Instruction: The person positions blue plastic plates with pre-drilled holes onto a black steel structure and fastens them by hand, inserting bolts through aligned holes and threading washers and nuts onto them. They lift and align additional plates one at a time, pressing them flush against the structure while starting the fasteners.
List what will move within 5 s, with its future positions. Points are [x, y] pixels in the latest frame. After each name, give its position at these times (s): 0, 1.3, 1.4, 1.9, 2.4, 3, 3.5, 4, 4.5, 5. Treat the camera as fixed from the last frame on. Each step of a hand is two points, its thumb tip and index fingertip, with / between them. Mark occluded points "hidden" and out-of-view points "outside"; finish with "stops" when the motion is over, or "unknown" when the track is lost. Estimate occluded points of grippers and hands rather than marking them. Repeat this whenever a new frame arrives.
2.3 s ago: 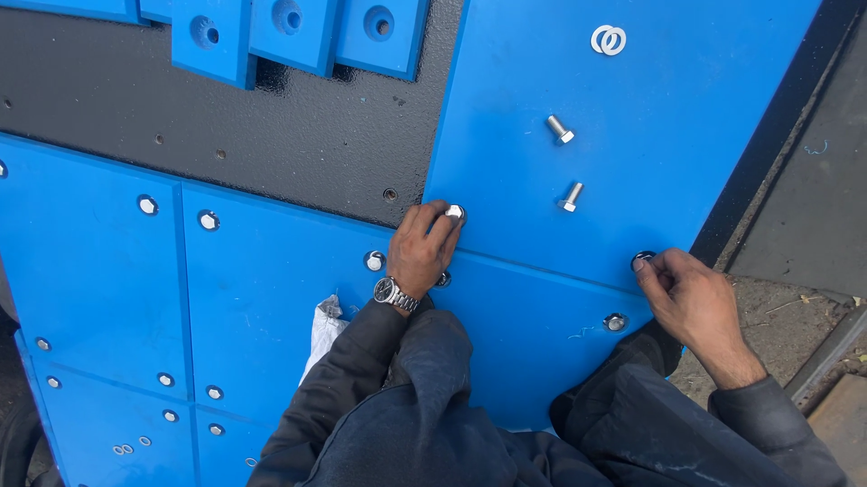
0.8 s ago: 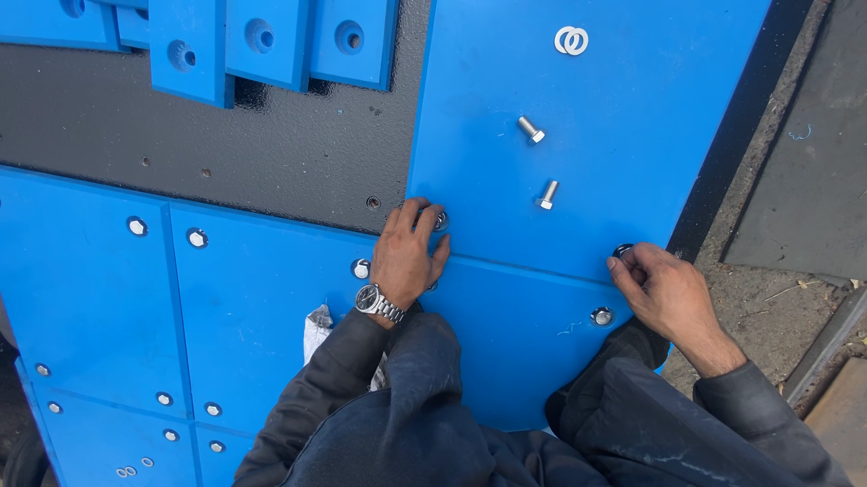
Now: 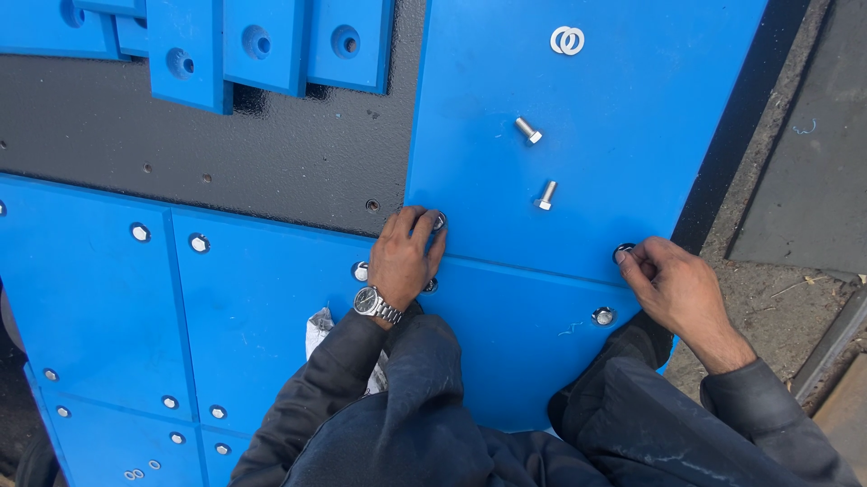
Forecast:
steel hex bolt: [439, 222] [438, 222] [438, 223] [443, 221] [439, 226] [430, 230] [423, 233] [409, 225] [399, 219] [407, 235]
steel hex bolt: [623, 252] [621, 254] [622, 254] [627, 246] hidden hidden hidden hidden hidden [580, 263]
left hand: [439, 235]/[440, 218] [443, 231]/[428, 219] [441, 230]/[427, 219] [436, 231]/[436, 220] [435, 233]/[428, 217] [423, 240]/[426, 226] [420, 243]/[416, 227] [401, 227]/[406, 213] [398, 225]/[399, 206] [402, 232]/[406, 216]
right hand: [619, 263]/[635, 271] [609, 260]/[639, 260] [610, 258]/[641, 260] [657, 257]/[670, 250] [639, 275]/[623, 250] [617, 280]/[609, 256] [599, 282]/[605, 262] [587, 268]/[595, 261] [584, 267]/[595, 256] [573, 266]/[595, 265]

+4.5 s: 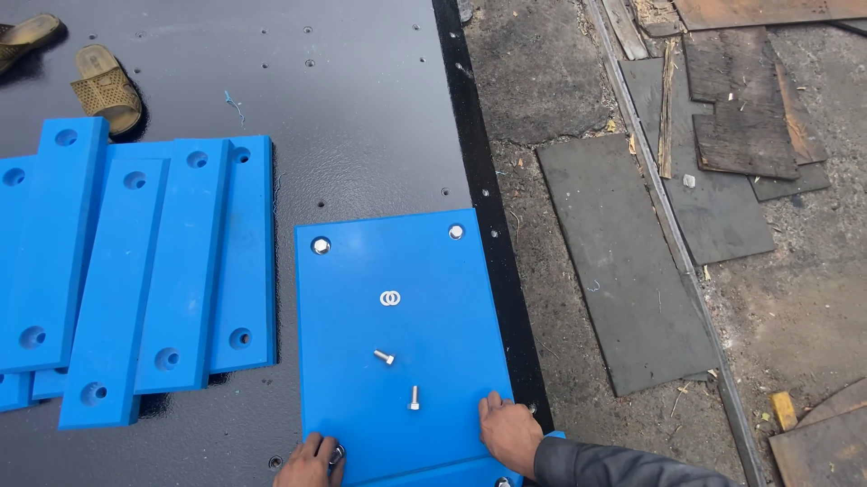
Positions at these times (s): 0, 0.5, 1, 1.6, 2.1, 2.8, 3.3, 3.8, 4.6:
narrow blue plastic plate: [184, 257] [184, 257] [197, 272] [251, 278] [526, 278] [529, 330] [512, 308] [514, 310] [529, 298]
steel hex bolt: [385, 357] [385, 357] [385, 357] [385, 357] [385, 357] [385, 357] [372, 370] [372, 313] hidden
steel washer: [394, 298] [394, 298] [394, 298] [394, 298] [394, 298] [394, 298] [394, 298] [391, 312] [484, 256]
steel hex bolt: hidden [488, 426] [494, 432] [479, 442] [466, 451] stops
left hand: [340, 466]/[337, 447] [336, 460]/[337, 444] [234, 354]/[167, 344] [234, 364]/[215, 364] [389, 373]/[384, 273] [396, 360]/[402, 353] [363, 393]/[363, 378] [362, 339]/[355, 314] [476, 258]/[469, 256]
right hand: [495, 429]/[499, 417] [486, 432]/[501, 424] [497, 433]/[516, 436] [478, 414]/[487, 413] [530, 331]/[529, 257] [505, 412]/[535, 383] [485, 389]/[522, 363] [477, 395]/[516, 370] [474, 394]/[514, 369]

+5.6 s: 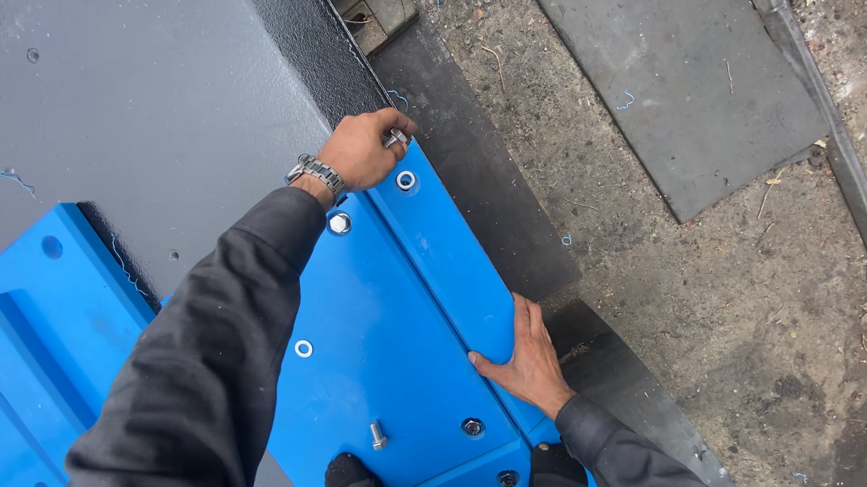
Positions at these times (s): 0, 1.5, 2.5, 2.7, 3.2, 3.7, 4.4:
narrow blue plastic plate: [454, 277] [461, 276] [460, 280] [463, 292] [465, 293] [473, 264] [491, 276]
steel washer: [405, 180] [413, 186] [328, 179] [331, 188] [338, 184] [337, 188] [329, 183]
left hand: [406, 150]/[409, 133] [401, 175]/[397, 152] [336, 170]/[325, 184] [332, 177]/[323, 190] [337, 176]/[329, 190] [336, 179]/[330, 194] [326, 175]/[325, 190]
right hand: [474, 358]/[516, 292] [481, 357]/[520, 287] [477, 349]/[521, 290] [473, 346]/[523, 290] [480, 352]/[522, 289] [482, 332]/[524, 268] [502, 299]/[522, 291]

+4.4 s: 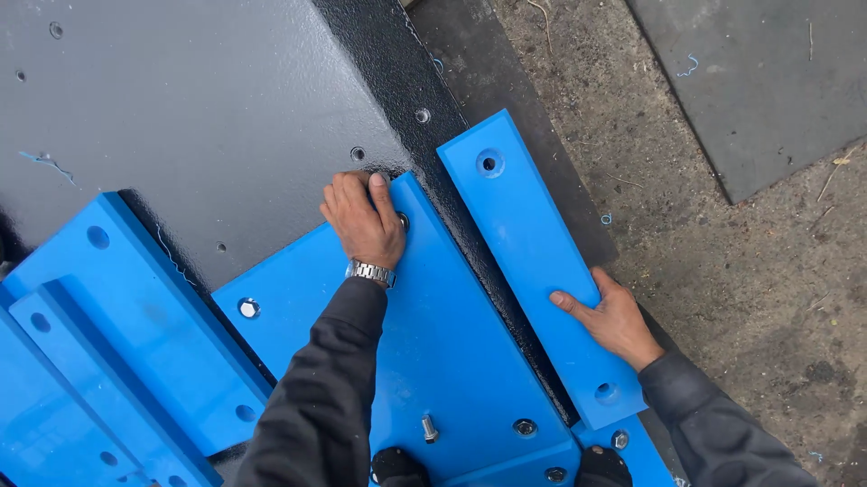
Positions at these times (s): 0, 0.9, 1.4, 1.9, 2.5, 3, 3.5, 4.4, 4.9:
narrow blue plastic plate: [542, 271] [539, 263] [524, 271] [529, 258] [534, 259] [532, 239] [527, 255] [525, 253] [530, 240]
steel washer: [381, 177] [363, 175] [391, 162] [400, 152] [401, 152] [390, 149] [345, 156] [358, 196] [402, 253]
left hand: [380, 171]/[376, 185] [358, 168]/[361, 187] [388, 155]/[385, 173] [396, 147]/[392, 166] [398, 141]/[394, 163] [385, 144]/[381, 159] [335, 163]/[334, 167] [344, 193]/[355, 206] [385, 246]/[396, 259]
right hand: [556, 297]/[573, 285] [547, 296]/[572, 283] [537, 299]/[565, 264] [541, 288]/[568, 254] [549, 288]/[573, 250] [562, 288]/[587, 255] [549, 305]/[571, 261] [541, 300]/[565, 246] [539, 307]/[576, 231]

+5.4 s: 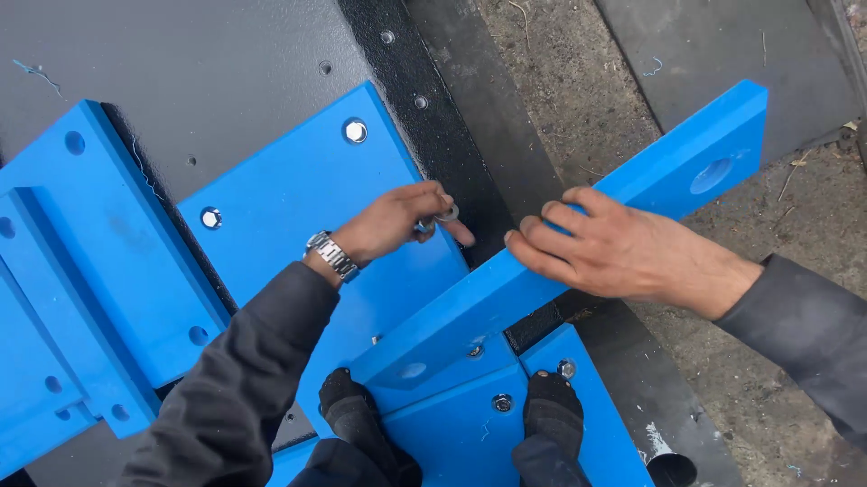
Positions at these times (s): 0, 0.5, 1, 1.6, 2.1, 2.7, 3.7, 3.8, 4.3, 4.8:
narrow blue plastic plate: [555, 250] [471, 252] [439, 191] [454, 196] [452, 189] [449, 166] [441, 170] [439, 171] [443, 175] [446, 177]
steel hex bolt: [424, 227] [382, 212] [345, 199] [335, 197] [370, 182] [397, 169] [447, 232] hidden hidden hidden
steel washer: [448, 212] [387, 193] [332, 176] [330, 174] [371, 158] [404, 144] [480, 246] [492, 293] [513, 288] [532, 284]
left hand: [441, 205]/[450, 221] [490, 257]/[508, 270] [328, 171]/[345, 179] [319, 163]/[335, 173] [361, 148]/[374, 163] [397, 132]/[404, 150] [478, 230]/[470, 242] [496, 291]/[482, 295] [529, 305]/[532, 290] [522, 327]/[540, 307]
right hand: [573, 279]/[515, 227] [502, 326]/[509, 255] [472, 296]/[518, 213] [472, 278]/[513, 205] [468, 276]/[507, 201] [467, 263]/[506, 189] [467, 263]/[501, 186] [468, 264]/[501, 186] [468, 269]/[499, 196] [470, 268]/[500, 197]

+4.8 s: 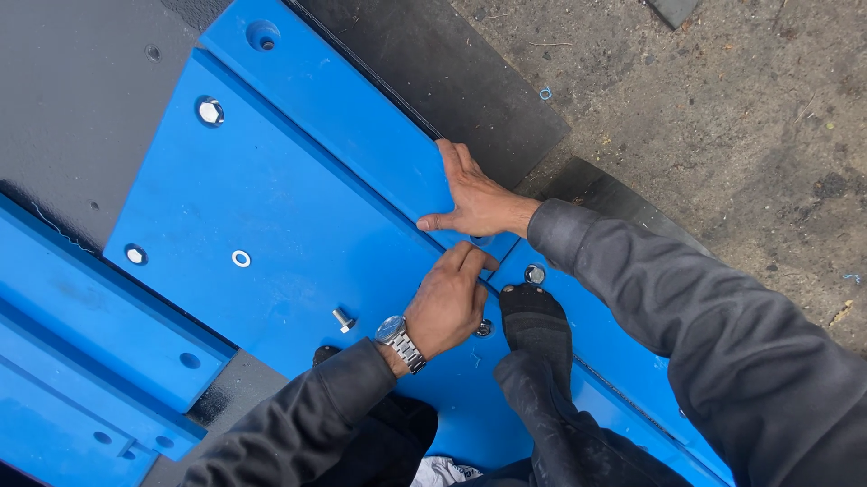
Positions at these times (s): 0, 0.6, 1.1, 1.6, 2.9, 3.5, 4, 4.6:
left hand: [477, 286]/[492, 261] [481, 269]/[492, 251] [480, 260]/[484, 254] [477, 263]/[484, 250] [478, 257]/[486, 244] [485, 259]/[491, 245] stops
right hand: [422, 229]/[439, 140] [426, 229]/[439, 141] [429, 229]/[441, 144] [432, 228]/[441, 146] [437, 225]/[439, 147] stops

